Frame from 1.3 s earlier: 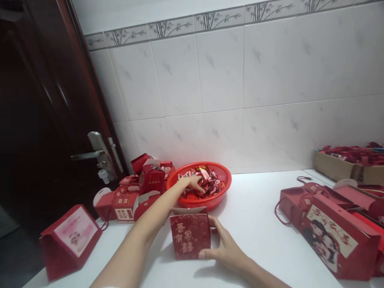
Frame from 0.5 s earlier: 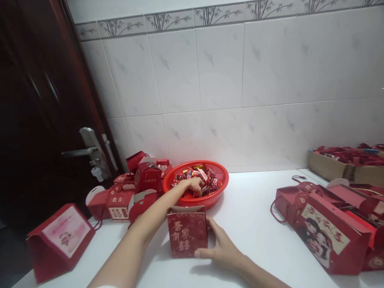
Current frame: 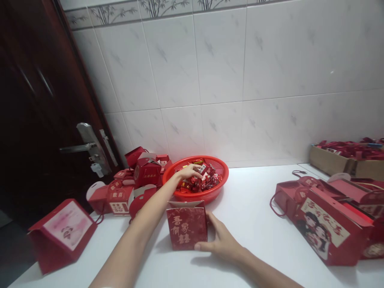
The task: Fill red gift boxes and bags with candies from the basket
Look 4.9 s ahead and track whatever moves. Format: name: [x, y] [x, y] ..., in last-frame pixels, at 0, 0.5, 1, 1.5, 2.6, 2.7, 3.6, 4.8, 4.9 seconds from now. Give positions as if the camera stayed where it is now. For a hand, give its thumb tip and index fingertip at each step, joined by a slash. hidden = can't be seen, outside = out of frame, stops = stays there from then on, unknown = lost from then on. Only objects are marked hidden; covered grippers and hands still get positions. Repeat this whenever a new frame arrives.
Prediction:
left hand: [202, 178]/[204, 174] [199, 167]/[197, 167] [193, 181]/[193, 181] [198, 184]/[195, 183] [195, 163]/[195, 167] [195, 169]/[195, 170] [198, 166]/[194, 166] [187, 151]/[186, 156] [187, 154]/[186, 157]

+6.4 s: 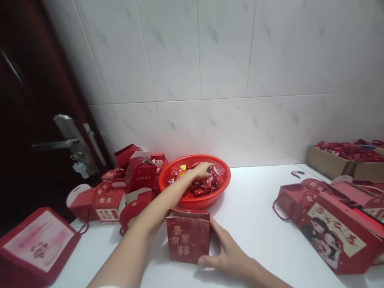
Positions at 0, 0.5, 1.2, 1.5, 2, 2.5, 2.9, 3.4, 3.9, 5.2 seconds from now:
handful of red and white wrapped candies: hidden [204, 158] [225, 162] [225, 164] [217, 164] [212, 166] [211, 167] [215, 166] stops
left hand: [209, 175]/[215, 170] [205, 160]/[208, 157] [200, 180]/[209, 175] [204, 176]/[205, 176] [196, 167]/[202, 165] [203, 166]/[204, 156] [205, 166]/[201, 155] [194, 184]/[199, 182] [196, 166]/[198, 162] [195, 188]/[196, 187]
right hand: [199, 266]/[197, 218] [223, 206]/[214, 202] [225, 158]/[228, 162] [224, 159]/[227, 160] [209, 162]/[212, 164] [207, 164]/[210, 162] [205, 165]/[206, 165] [213, 161]/[217, 160] stops

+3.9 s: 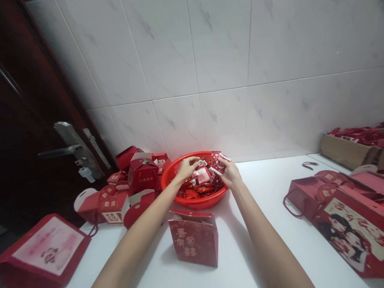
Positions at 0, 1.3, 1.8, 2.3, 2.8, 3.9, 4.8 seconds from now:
handful of red and white wrapped candies: [219, 163] [220, 161] [220, 162] [220, 161] [220, 161] [221, 161] [210, 161]
left hand: [199, 163]/[201, 159] [199, 186]/[201, 186] [197, 178]/[205, 172] [204, 187]/[205, 179] [211, 183]/[213, 170] unknown
right hand: [216, 158]/[218, 156] [215, 157]/[220, 155] [215, 157]/[220, 156] [215, 157]/[220, 156] [216, 157]/[220, 156] [216, 157]/[221, 156] [206, 161]/[209, 155]

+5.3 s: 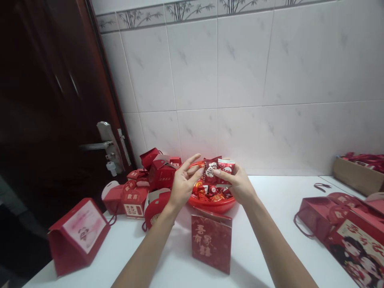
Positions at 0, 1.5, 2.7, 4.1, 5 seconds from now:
red gift bag with gold characters: [211, 242] [211, 242] [222, 249] [220, 256] [216, 245]
handful of red and white wrapped candies: [216, 170] [216, 174] [225, 194] [224, 212] [211, 206]
left hand: [206, 168]/[201, 155] [210, 176]/[203, 157] [209, 234]/[221, 217] [205, 254]/[207, 228] [201, 235]/[204, 220]
right hand: [214, 169]/[216, 163] [212, 173]/[213, 166] [223, 211]/[217, 195] [225, 231]/[221, 224] [207, 226]/[208, 207]

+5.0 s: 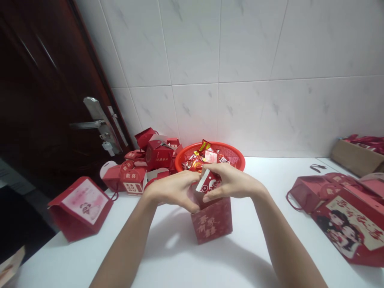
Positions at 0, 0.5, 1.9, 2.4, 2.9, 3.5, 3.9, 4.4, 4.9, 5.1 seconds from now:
red gift bag with gold characters: [212, 218] [212, 218] [213, 217] [219, 212] [230, 214] [231, 218] [230, 218] [234, 208] [234, 207] [249, 204]
left hand: [197, 210]/[201, 196] [195, 209]/[197, 194] [206, 199]/[213, 196] [210, 193]/[218, 187] [218, 187]/[224, 187] [221, 191]/[225, 191] [221, 189]/[221, 193] [224, 186]/[225, 189] [225, 185]/[224, 190] [228, 182]/[232, 175]
right hand: [203, 202]/[205, 185] [208, 207]/[206, 192] [225, 205]/[223, 189] [231, 196]/[231, 196] [243, 192]/[243, 186] [245, 195]/[243, 193] [242, 194]/[241, 192] [248, 191]/[245, 192] [245, 192]/[242, 193] [262, 185]/[260, 187]

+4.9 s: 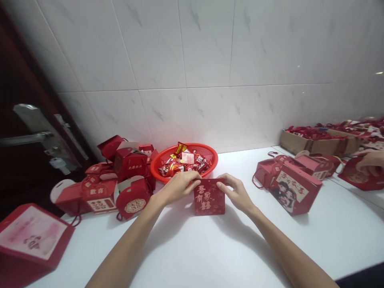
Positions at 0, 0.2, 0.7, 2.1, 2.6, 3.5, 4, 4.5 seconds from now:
red gift bag with gold characters: [209, 197] [220, 190] outside hidden hidden hidden hidden hidden
red gift bag with pink picture: [31, 242] [31, 242] [31, 242] [31, 242] [111, 223] [198, 203] [199, 205] [201, 203]
left hand: [200, 181]/[201, 185] [202, 177]/[206, 170] [198, 176]/[198, 173] [164, 155]/[165, 155] unknown
right hand: [217, 182]/[216, 183] [229, 174]/[228, 175] outside unknown

